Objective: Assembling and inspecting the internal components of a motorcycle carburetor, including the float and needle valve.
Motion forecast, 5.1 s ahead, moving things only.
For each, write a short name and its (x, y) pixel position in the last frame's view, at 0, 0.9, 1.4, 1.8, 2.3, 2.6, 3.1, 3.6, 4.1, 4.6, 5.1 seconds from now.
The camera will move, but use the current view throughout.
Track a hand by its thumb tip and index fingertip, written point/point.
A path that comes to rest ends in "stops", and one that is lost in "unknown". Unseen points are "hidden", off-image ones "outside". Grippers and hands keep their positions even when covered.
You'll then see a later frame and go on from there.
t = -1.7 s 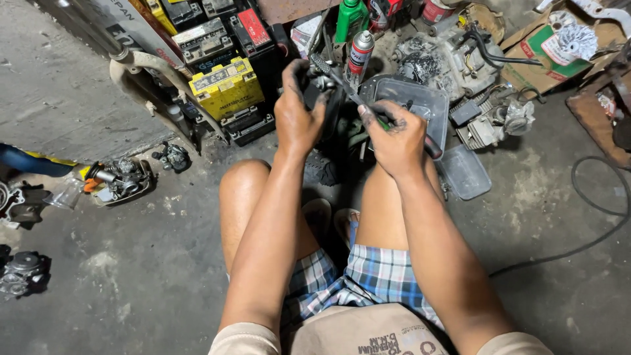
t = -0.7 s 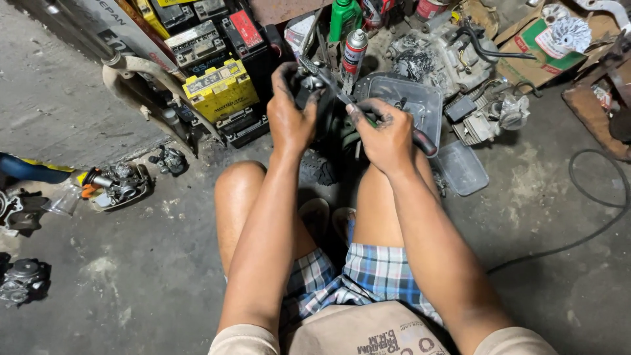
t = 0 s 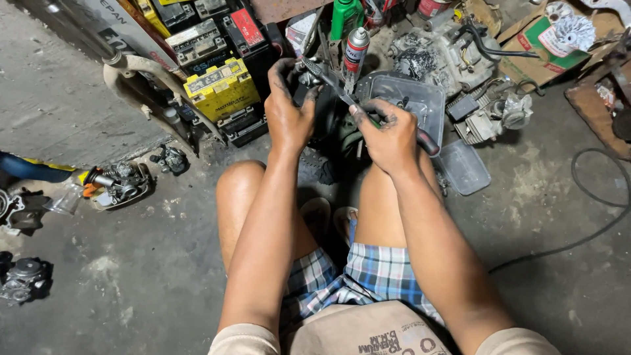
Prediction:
silver metal carburetor float bowl: (308, 78) (308, 74) (307, 77) (303, 74) (295, 78) (291, 77) (297, 82) stops
green and gray toothbrush: (343, 95) (347, 91) (343, 124) (342, 104) (340, 95) (342, 96) (333, 97) (336, 96) (338, 97) (346, 94) (343, 91)
left hand: (314, 89)/(292, 62) (317, 83)/(292, 61) (321, 87)/(297, 65) (310, 82)/(287, 64) (308, 82)/(284, 65) (306, 81)/(280, 62) (309, 90)/(288, 62) (310, 94)/(288, 63) (311, 98)/(280, 55) (308, 96)/(273, 54) (308, 95)/(272, 55)
right hand: (355, 108)/(358, 108) (360, 105)/(363, 112) (343, 126)/(350, 125) (350, 113)/(365, 96) (353, 106)/(354, 107) (355, 107)/(357, 108) (348, 111)/(350, 109) (349, 110)/(352, 108) (351, 110)/(353, 106) (359, 107)/(361, 106) (357, 107)/(359, 104)

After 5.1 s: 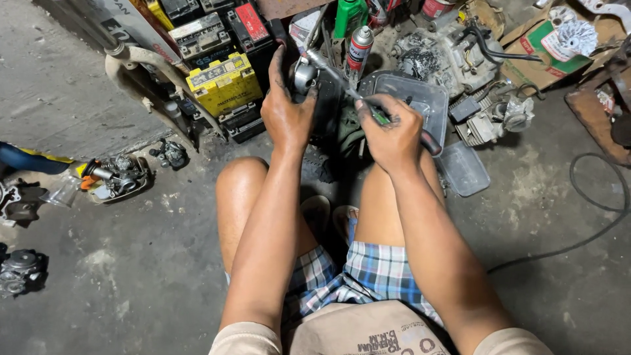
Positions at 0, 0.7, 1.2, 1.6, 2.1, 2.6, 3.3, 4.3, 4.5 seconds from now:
green and gray toothbrush: (348, 88) (353, 93) (366, 83) (354, 84) (355, 89) (363, 85) (365, 80) (359, 88) (357, 88)
left hand: (312, 92)/(277, 49) (312, 91)/(279, 49) (316, 80)/(293, 55) (319, 83)/(304, 56) (313, 84)/(305, 65) (300, 76)/(293, 56) (312, 88)/(298, 62) stops
right hand: (361, 104)/(364, 101) (364, 105)/(366, 102) (374, 97)/(372, 100) (367, 99)/(367, 96) (367, 103)/(368, 100) (377, 98)/(378, 93) (377, 94)/(378, 91) (373, 103)/(375, 95) (371, 105)/(371, 101)

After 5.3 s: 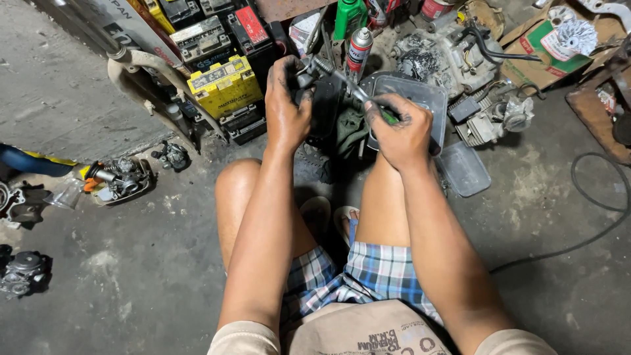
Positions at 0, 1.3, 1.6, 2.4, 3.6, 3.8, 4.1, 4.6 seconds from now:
silver metal carburetor float bowl: (306, 76) (307, 75) (305, 73) (311, 72) (310, 75) (313, 68) (315, 63) (303, 63)
green and gray toothbrush: (356, 90) (359, 90) (355, 92) (370, 80) (356, 91) (368, 91) (369, 90) (353, 90)
left hand: (303, 95)/(294, 59) (316, 85)/(297, 62) (315, 82)/(295, 59) (325, 82)/(300, 57) (305, 65)/(301, 61) (305, 67)/(301, 59) stops

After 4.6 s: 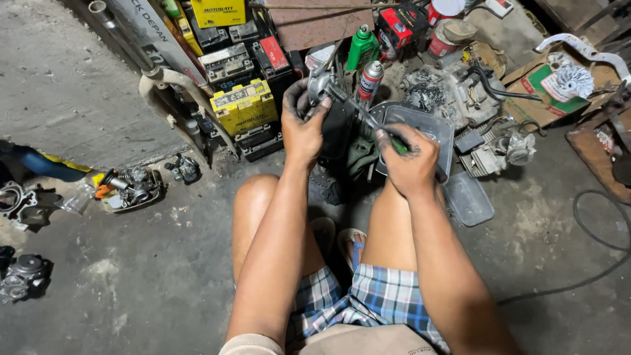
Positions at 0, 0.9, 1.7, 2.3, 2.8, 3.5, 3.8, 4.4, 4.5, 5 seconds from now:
silver metal carburetor float bowl: (320, 90) (321, 94) (316, 89) (317, 88) (320, 86) (319, 90) (319, 89) (316, 90) (315, 89) (306, 86)
left hand: (325, 96)/(304, 81) (329, 96)/(310, 89) (313, 95)/(300, 87) (318, 94)/(307, 86) (314, 92)/(310, 86) (302, 89)/(314, 95) (301, 88)/(313, 92) (297, 88)/(307, 95) (293, 87)/(310, 92) (285, 88)/(305, 87)

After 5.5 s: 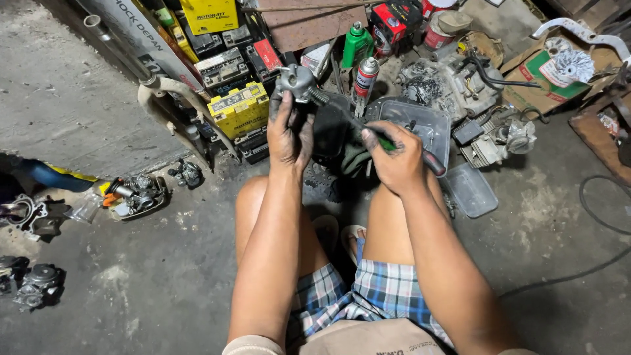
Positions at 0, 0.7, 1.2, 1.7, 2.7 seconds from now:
silver metal carburetor float bowl: (296, 84) (296, 87) (313, 100) (315, 98) (301, 94)
green and gray toothbrush: (353, 120) (354, 119) (358, 115) (360, 117) (345, 144)
left hand: (287, 91)/(285, 84) (277, 90)/(288, 82) (311, 96)/(306, 86) (313, 95)/(306, 82) (290, 89)/(314, 84)
right hand: (367, 131)/(366, 127) (368, 130)/(369, 127) (371, 127)/(371, 124) (369, 128)/(370, 124) (348, 132)/(343, 135)

